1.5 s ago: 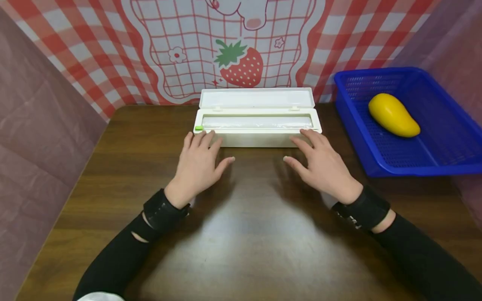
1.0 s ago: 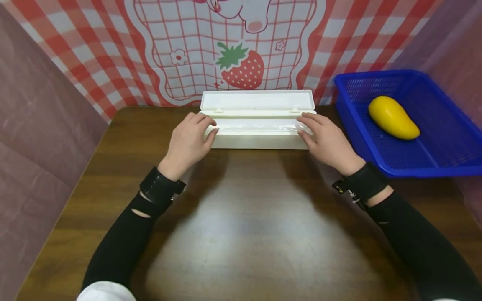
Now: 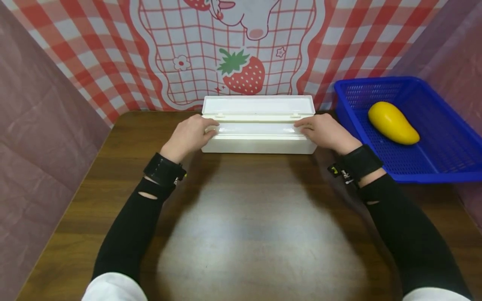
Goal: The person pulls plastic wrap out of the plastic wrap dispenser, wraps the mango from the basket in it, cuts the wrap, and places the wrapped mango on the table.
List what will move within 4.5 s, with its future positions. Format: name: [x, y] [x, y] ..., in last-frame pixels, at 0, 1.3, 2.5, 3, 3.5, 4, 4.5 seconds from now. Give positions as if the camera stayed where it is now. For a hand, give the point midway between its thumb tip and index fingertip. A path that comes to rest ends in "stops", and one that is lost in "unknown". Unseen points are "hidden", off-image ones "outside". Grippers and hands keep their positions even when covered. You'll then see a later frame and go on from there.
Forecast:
left hand: [224, 129] [221, 124] [232, 130] [230, 124] [229, 121] [224, 121] [223, 122]
right hand: [301, 128] [303, 125] [306, 118] stops

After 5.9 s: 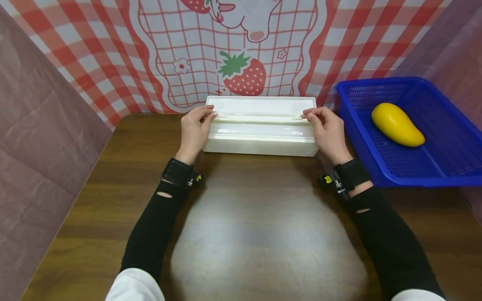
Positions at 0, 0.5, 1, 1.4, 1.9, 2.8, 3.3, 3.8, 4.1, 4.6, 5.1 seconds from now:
clear plastic wrap sheet: [261, 123] [261, 120] [261, 117] [262, 115] [262, 113] [264, 109] [264, 106] [264, 104] [265, 103] [265, 101] [263, 111]
left hand: [221, 113] [219, 108] [218, 106] [217, 103] [215, 100] [213, 96] [212, 94] [211, 91] [209, 90] [206, 88] [201, 96]
right hand: [312, 115] [317, 110] [320, 106] [324, 103] [326, 101] [331, 97] [336, 94] [340, 92] [343, 92] [348, 90] [345, 101]

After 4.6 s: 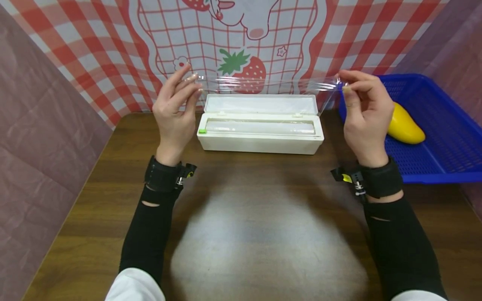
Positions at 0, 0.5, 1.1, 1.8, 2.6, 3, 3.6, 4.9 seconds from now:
clear plastic wrap sheet: [264, 99] [263, 109] [263, 130] [260, 152] [256, 164] [256, 165] [260, 160] [261, 157]
left hand: [206, 86] [201, 94] [206, 137] [211, 164] [215, 184] [218, 188] [223, 177] [218, 171]
right hand: [348, 88] [344, 98] [334, 136] [322, 158] [307, 170] [303, 177] [305, 166] [311, 165]

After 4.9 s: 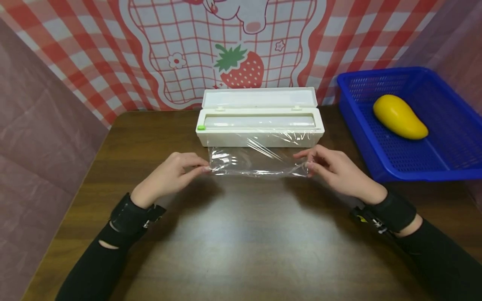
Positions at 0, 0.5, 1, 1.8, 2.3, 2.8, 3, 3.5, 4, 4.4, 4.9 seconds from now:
clear plastic wrap sheet: [259, 156] [262, 122] [261, 104] [261, 96] [262, 97] [261, 101] [262, 100] [264, 101] [265, 105] [266, 115] [264, 164]
left hand: [215, 171] [205, 130] [205, 106] [204, 102] [202, 103] [197, 110] [197, 110] [193, 110] [188, 114] [181, 124] [188, 190]
right hand: [310, 164] [333, 114] [336, 91] [343, 91] [347, 95] [353, 101] [357, 102] [365, 106] [372, 113] [380, 117] [363, 177]

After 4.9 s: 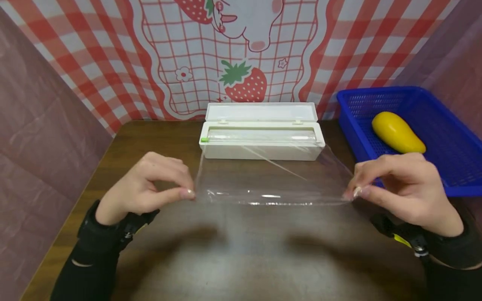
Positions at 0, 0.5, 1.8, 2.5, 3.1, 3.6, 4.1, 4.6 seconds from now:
clear plastic wrap sheet: [270, 174] [269, 195] [263, 203] stops
yellow mango: [398, 134] [398, 134] [398, 134] [398, 134] [398, 134] [393, 135] [388, 136] [385, 128]
left hand: [196, 197] [205, 244] [224, 246] [217, 208] stops
right hand: [363, 189] [354, 229] [310, 251] [377, 146] [399, 115] unknown

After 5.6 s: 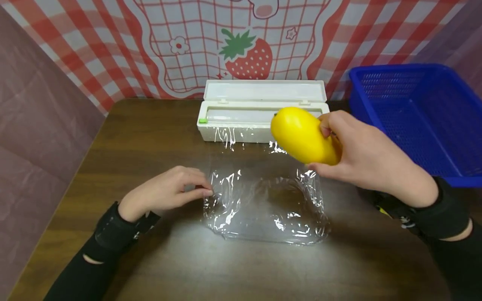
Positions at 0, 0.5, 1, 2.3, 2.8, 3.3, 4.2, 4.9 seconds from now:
clear plastic wrap sheet: [265, 188] [265, 186] [266, 180] stops
yellow mango: [304, 137] [260, 188] [248, 210] [245, 214] [245, 213] [246, 213] [251, 213] [252, 215]
left hand: [216, 196] [216, 212] [213, 227] [225, 210] [230, 206] [236, 210] [238, 210] [239, 214]
right hand: [320, 153] [273, 194] [252, 212] [247, 220] [248, 220] [250, 219] [328, 243] [311, 206]

